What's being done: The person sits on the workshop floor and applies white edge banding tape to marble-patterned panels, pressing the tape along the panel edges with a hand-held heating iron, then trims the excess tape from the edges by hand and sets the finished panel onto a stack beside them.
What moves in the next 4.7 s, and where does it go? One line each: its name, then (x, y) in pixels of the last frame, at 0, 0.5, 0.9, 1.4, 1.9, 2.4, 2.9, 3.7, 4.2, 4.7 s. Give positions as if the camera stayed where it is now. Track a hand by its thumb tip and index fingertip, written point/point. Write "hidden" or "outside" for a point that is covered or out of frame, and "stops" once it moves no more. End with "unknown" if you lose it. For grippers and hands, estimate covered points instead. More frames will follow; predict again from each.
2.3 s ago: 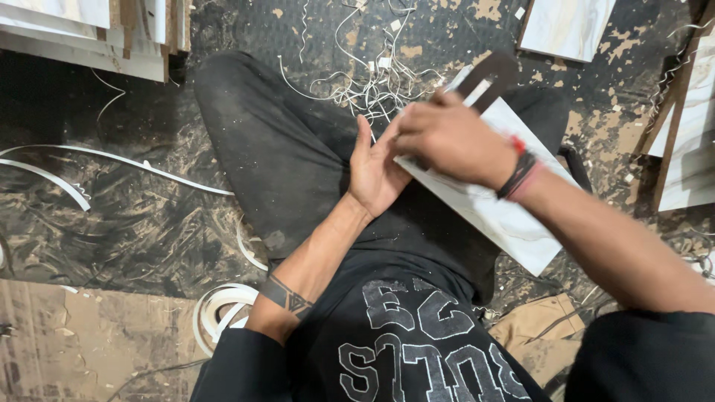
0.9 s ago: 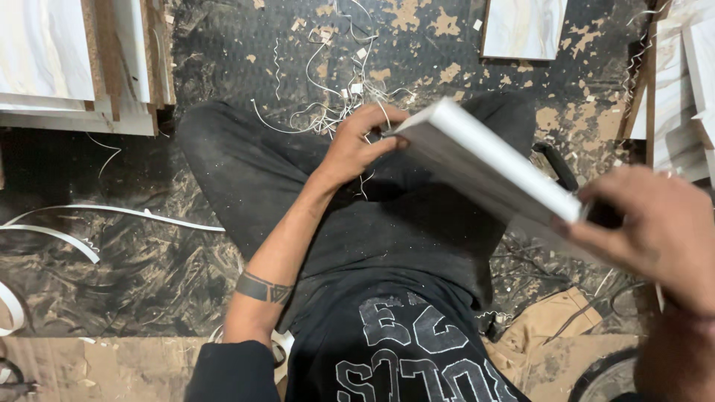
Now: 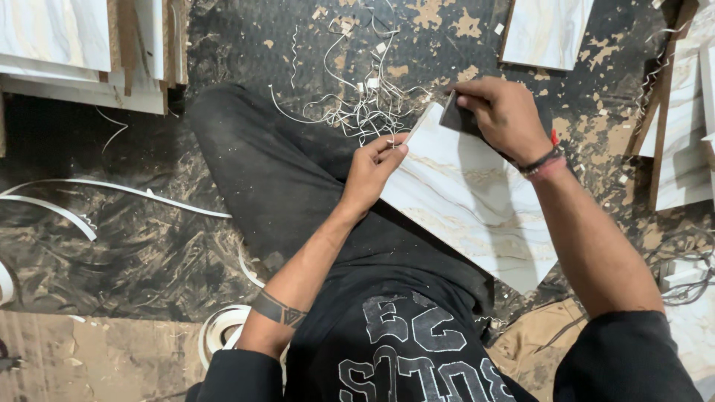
white marble-patterned panel: (469, 195) (474, 199) (482, 207) (480, 203) (471, 207) (439, 193) (467, 186) outside outside outside
white marble-patterned panel: (547, 31) (547, 31) (547, 31) (547, 31) (547, 31) (547, 31) (547, 31) (547, 31) (547, 31) outside
flat slotted metal blade: (469, 118) (507, 75) (463, 68) (539, 122) (553, 166) (660, 182) (614, 175) (516, 161) (541, 130) (559, 105)
left hand: (405, 151)/(409, 137) (410, 159)/(410, 136) (411, 161)/(410, 140) (398, 150)/(399, 137) (394, 135)/(369, 107) (392, 130)/(394, 148) (383, 201)/(388, 199) outside (307, 87)/(317, 69) (389, 154)/(392, 142)
right hand: (461, 100)/(455, 88) (444, 99)/(435, 99) (424, 135)/(411, 132) (492, 111)/(482, 110) (480, 166)/(495, 156) (492, 230)/(516, 214) (469, 237)/(471, 192) (495, 143)/(498, 141) (557, 46)/(570, 47) (503, 60)/(589, 28)

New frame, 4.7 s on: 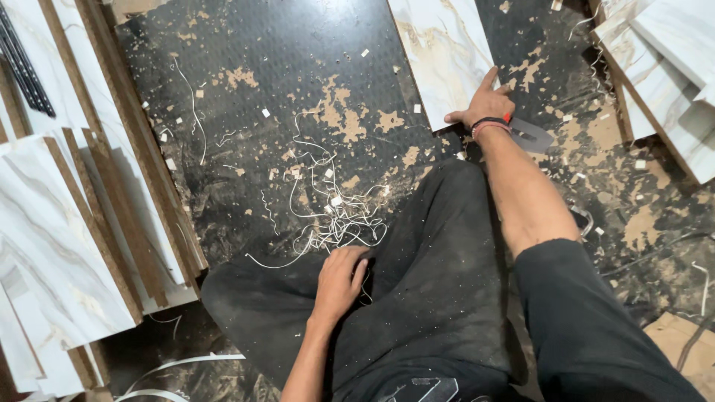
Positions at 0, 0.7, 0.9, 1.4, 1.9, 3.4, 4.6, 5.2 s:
white marble-patterned panel: (442, 47) (387, 69) (384, 69) (372, 86) (374, 189) (396, 269) (396, 278) (396, 285)
flat slotted metal blade: (517, 131) (451, 146) (436, 151) hidden hidden (533, 308) (564, 293) (550, 261)
left hand: (366, 261)/(365, 249) (381, 211)/(377, 193) (370, 170)/(348, 146) (372, 146)/(353, 139) (444, 242)/(451, 244) (406, 218)/(379, 206) (409, 231)/(385, 227) (415, 235)/(392, 232)
right hand: (440, 121)/(503, 56) (411, 128)/(445, 101) (403, 141)/(429, 129) (403, 128)/(419, 128) (459, 151)/(454, 142) (540, 274)/(539, 256) (516, 252)/(516, 234) (519, 235)/(524, 222)

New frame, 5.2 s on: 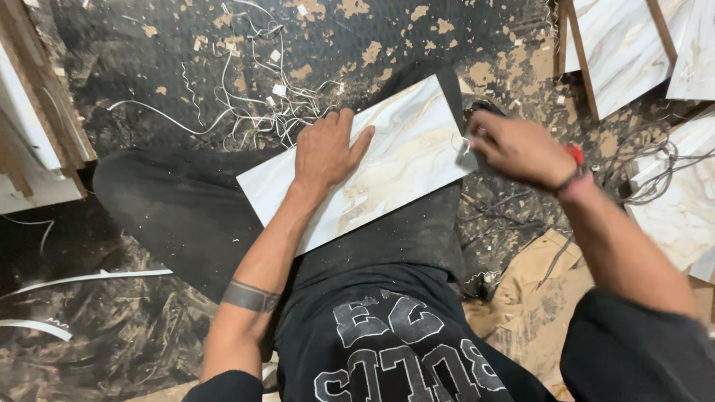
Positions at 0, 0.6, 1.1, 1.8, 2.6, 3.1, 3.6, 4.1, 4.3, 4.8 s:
white marble-patterned panel: (360, 165) (361, 168) (364, 172) (371, 175) (408, 169) (402, 173) (411, 180) (416, 185) stops
flat slotted metal blade: (492, 165) (513, 105) (512, 44) (547, 119) (431, 69) (396, 49) (353, 6) (400, 68) (380, 84) (398, 53)
left hand: (373, 129)/(346, 127) (376, 134)/(351, 129) (381, 139)/(355, 132) (291, 168)/(265, 126) (323, 174)/(312, 138) (339, 188)/(318, 149) (346, 186)/(329, 148) (361, 175)/(344, 145) (363, 172)/(341, 138) (341, 158)/(335, 136)
right hand: (470, 138)/(473, 129) (450, 88)/(448, 82) (450, 87)/(442, 85) (485, 140)/(477, 134) (371, 96)/(364, 94) (345, 81)/(339, 83) (346, 95)/(345, 96) (378, 76)/(371, 74) (361, 96)/(351, 94) (351, 56)/(341, 59)

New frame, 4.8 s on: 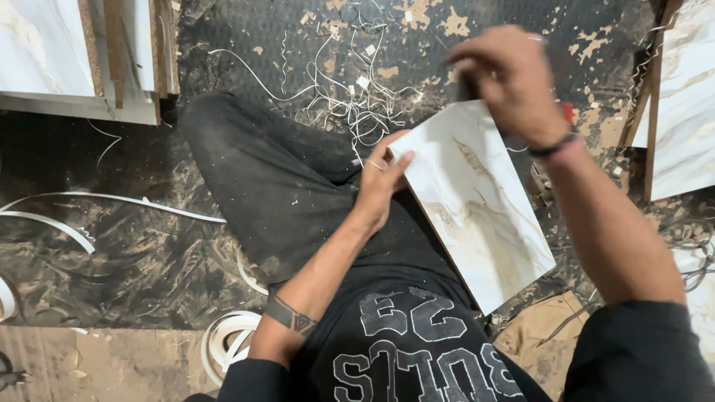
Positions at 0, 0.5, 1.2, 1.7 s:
white marble-patterned panel: (475, 205) (475, 209) (453, 142) (353, 62)
flat slotted metal blade: (508, 78) (569, 239) (624, 115) (538, 142)
left hand: (412, 159)/(409, 138) (414, 130)/(398, 136) (352, 153)/(366, 147) (309, 137)/(307, 120)
right hand: (462, 68)/(453, 68) (517, 216)/(532, 223) (547, 98)/(554, 98) (497, 109)/(508, 112)

